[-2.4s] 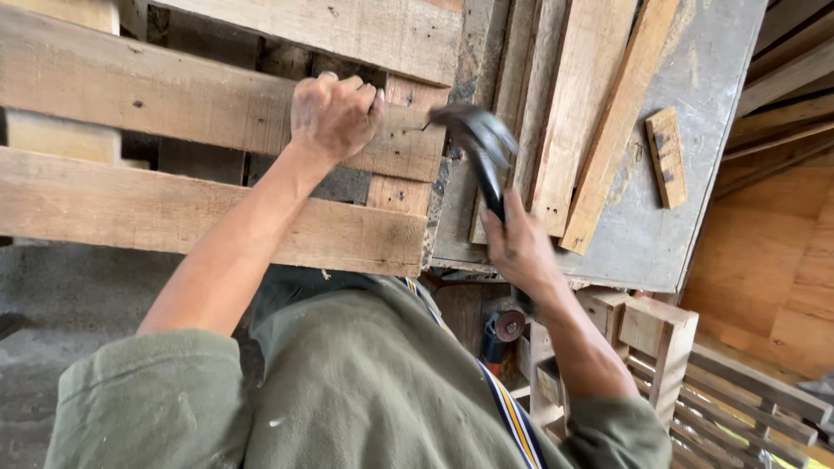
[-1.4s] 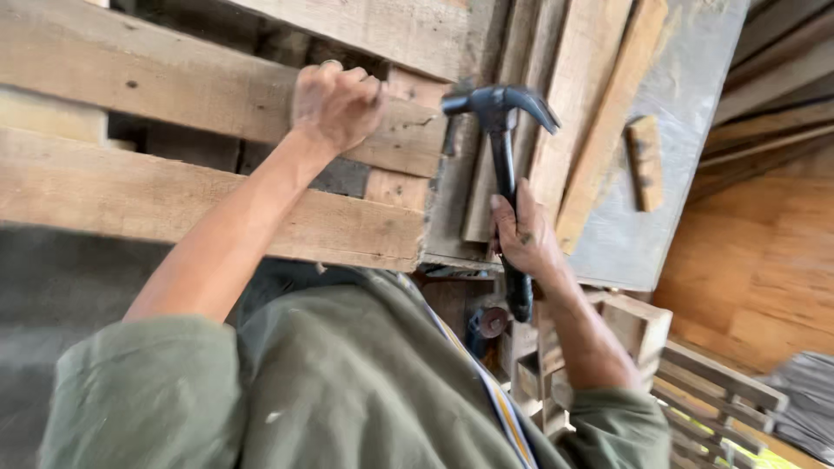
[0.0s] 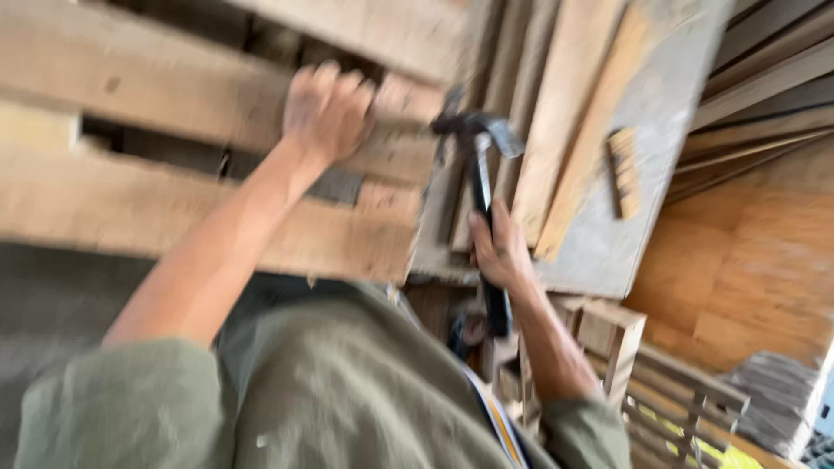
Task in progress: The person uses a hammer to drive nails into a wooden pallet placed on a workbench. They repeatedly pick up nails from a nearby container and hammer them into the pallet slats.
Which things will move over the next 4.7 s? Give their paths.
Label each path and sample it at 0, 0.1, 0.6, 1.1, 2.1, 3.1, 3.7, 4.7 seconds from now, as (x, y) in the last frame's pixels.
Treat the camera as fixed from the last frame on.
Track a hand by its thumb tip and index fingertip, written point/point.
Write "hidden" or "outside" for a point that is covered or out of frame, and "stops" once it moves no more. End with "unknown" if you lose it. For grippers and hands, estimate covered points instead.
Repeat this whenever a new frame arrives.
black claw hammer: (485, 202) (520, 189) (491, 189) (453, 214) (445, 212) (446, 212) (445, 214) (440, 217)
metal nail: hidden hidden hidden (335, 70) (410, 35) outside outside outside
left hand: (382, 99)/(359, 113) (386, 102)/(361, 113) (375, 105)/(352, 113) (333, 37)/(350, 24) (409, 1)/(417, 8) (435, 1)/outside outside outside
right hand: (487, 216)/(490, 226) (530, 227)/(519, 235) (484, 217)/(485, 220) (446, 228)/(456, 232) (436, 225)/(438, 229) (436, 227)/(440, 232) (435, 225)/(437, 228) (430, 225)/(431, 226)

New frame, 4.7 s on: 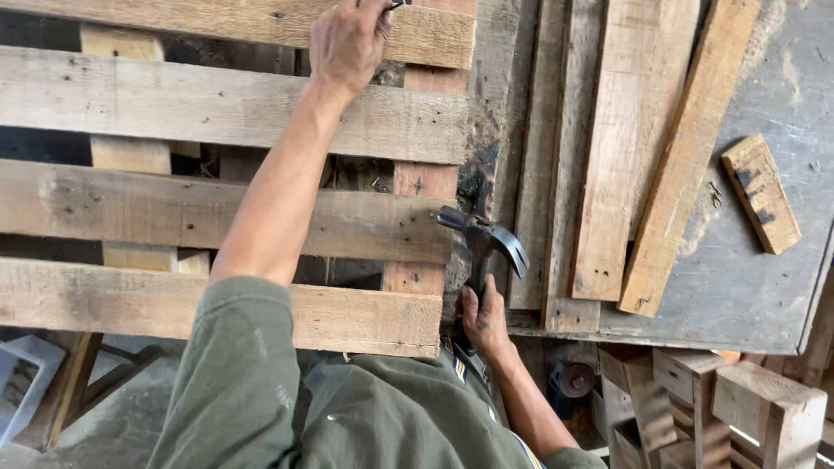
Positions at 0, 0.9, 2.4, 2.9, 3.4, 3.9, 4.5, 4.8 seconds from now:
black claw hammer: (478, 276) (482, 270) (504, 236) (503, 231) (544, 207) (518, 159) (511, 165) (533, 176)
metal nail: (396, 5) (446, 90) (468, 87) (471, 83) (433, 92) (430, 97) stops
left hand: (394, 13)/(387, 2) (430, 86)/(433, 73) (451, 96)/(444, 96) (456, 94)/(449, 89) (435, 95)/(433, 102) (436, 97)/(436, 100) (431, 98)/(439, 96) (420, 80)/(435, 59)
right hand: (466, 286)/(471, 285) (462, 280)/(466, 282) (509, 234)/(488, 241) (509, 232)/(490, 240) (539, 223)/(524, 224) (504, 182)/(512, 175) (508, 179)/(517, 186) (524, 200)/(529, 204)

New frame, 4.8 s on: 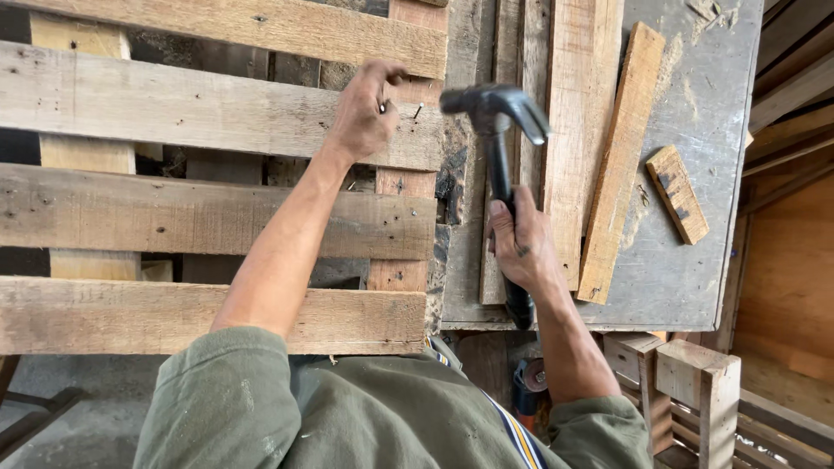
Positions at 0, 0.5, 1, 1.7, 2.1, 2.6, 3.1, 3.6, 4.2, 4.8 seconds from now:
black claw hammer: (502, 182) (491, 167) (472, 175) (664, 137) (762, 226) (667, 192) (566, 154) (473, 178) (453, 179) (445, 183)
metal nail: hidden hidden hidden hidden hidden hidden hidden hidden (361, 22) outside
left hand: (388, 99)/(404, 80) (350, 54)/(361, 67) (346, 56)/(358, 69) (340, 57)/(363, 76) (349, 53)/(367, 72) (348, 60)/(370, 75) (363, 64)/(376, 79) (355, 57)/(357, 57) (356, 14)/outside outside
right hand: (497, 203)/(498, 209) (488, 177)/(493, 188) (483, 185)/(483, 189) (519, 172)/(510, 165) (690, 240)/(662, 182) (561, 213)/(550, 195) (503, 186)/(501, 187) (468, 191)/(481, 196) (445, 195)/(461, 194) (441, 194)/(457, 193)

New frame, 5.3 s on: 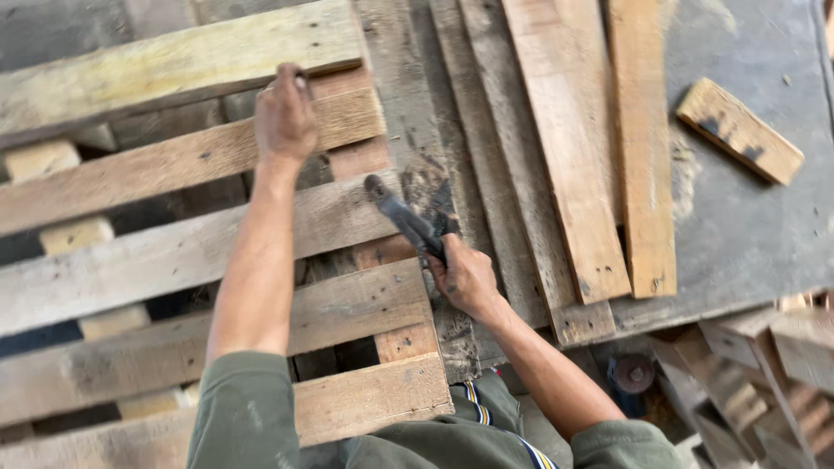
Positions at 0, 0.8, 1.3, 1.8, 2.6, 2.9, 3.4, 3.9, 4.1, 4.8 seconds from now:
black claw hammer: (427, 244) (433, 245) (439, 237) (429, 242) (432, 244) (426, 236) (439, 241) (427, 236) (433, 236) (439, 181)
narrow tan wooden slat: (143, 169) (24, 209) (62, 182) (97, 179) (115, 171) (134, 168) stops
metal nail: (302, 83) hidden hidden hidden hidden hidden (326, 83) (335, 89) (343, 88) (351, 84)
left hand: (301, 82)/(304, 77) (274, 133)/(250, 133) (294, 109)/(257, 116) (281, 121)/(254, 113) (274, 118)/(244, 102) (241, 70)/(222, 50) (342, 84)/(340, 79) (345, 90)/(345, 87) (346, 87)/(347, 87) (353, 89)/(354, 86)
right hand: (430, 255)/(444, 250) (425, 256)/(434, 250) (429, 253)/(436, 246) (424, 253)/(434, 245) (427, 257)/(434, 249) (423, 253)/(432, 247) (434, 252)/(440, 242) (423, 250)/(431, 242) (423, 250)/(432, 242) (439, 207)/(436, 184)

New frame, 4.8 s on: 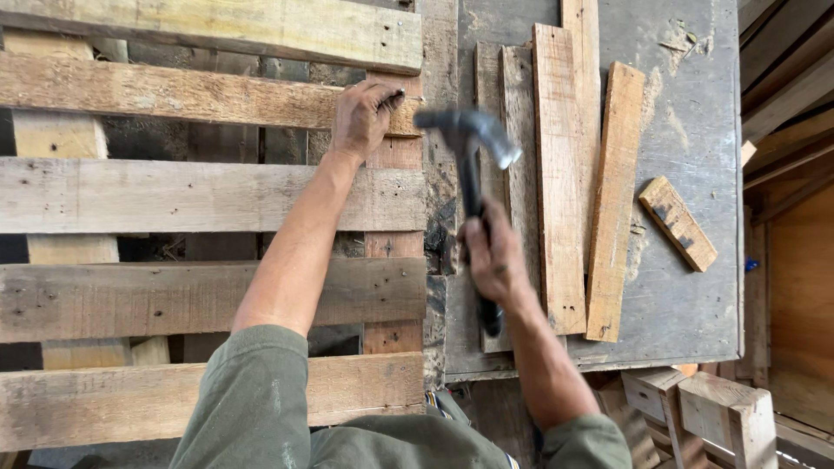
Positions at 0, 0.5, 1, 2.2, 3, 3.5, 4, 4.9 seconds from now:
black claw hammer: (473, 202) (479, 145) (512, 218) (482, 139) (472, 146) (477, 151) (452, 161) (124, 379)
metal nail: (396, 95) (398, 102) hidden (396, 118) hidden hidden hidden hidden
left hand: (397, 99)/(399, 98) (391, 104)/(401, 97) (397, 137)/(389, 88) (383, 155)/(363, 101) (385, 151)/(367, 98) (387, 151)/(367, 100) (365, 169)/(334, 119) outside
right hand: (469, 224)/(468, 204) (465, 166)/(467, 138) (506, 225)/(510, 205) (474, 178)/(473, 152) (476, 168)/(471, 158) (466, 169)/(467, 167) (448, 172)/(454, 162) (117, 390)/(137, 376)

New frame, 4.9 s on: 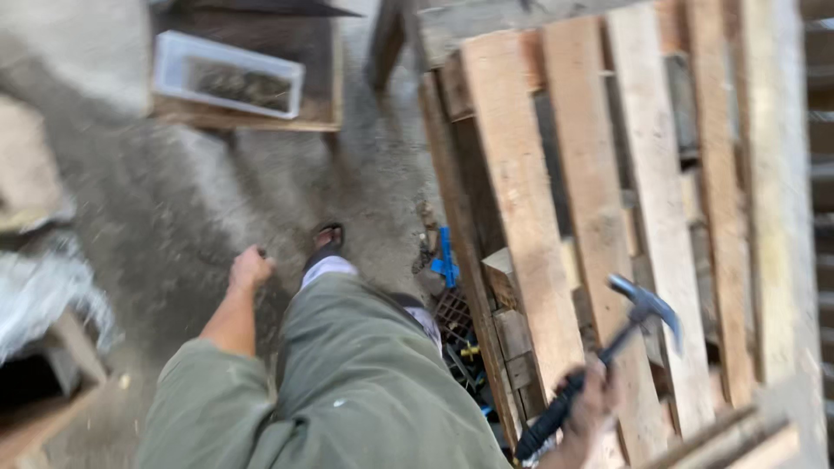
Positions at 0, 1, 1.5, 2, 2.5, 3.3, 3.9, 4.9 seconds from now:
black claw hammer: (606, 358) (498, 159) (492, 148) (494, 153) (497, 158) (509, 181) (478, 159) (518, 31)
wide brown wooden slat: (597, 215) (597, 215) (597, 215) (597, 215) (597, 215) (597, 215) (597, 215) (547, 75)
handful of nails: hidden hidden hidden hidden (174, 50) (221, 51) outside outside
left hand: (277, 260)/(267, 253) (160, 62)/(152, 43) (179, 73)/(165, 49) (171, 69)/(167, 62) (174, 37)/(184, 38) (226, 35)/(226, 39) outside outside
right hand: (602, 360)/(596, 356) (471, 163)/(477, 179) (471, 153)/(476, 164) (472, 153)/(480, 168) (477, 154)/(483, 170) (501, 181)/(510, 184) (476, 169)/(487, 151) (495, 40)/(510, 41)

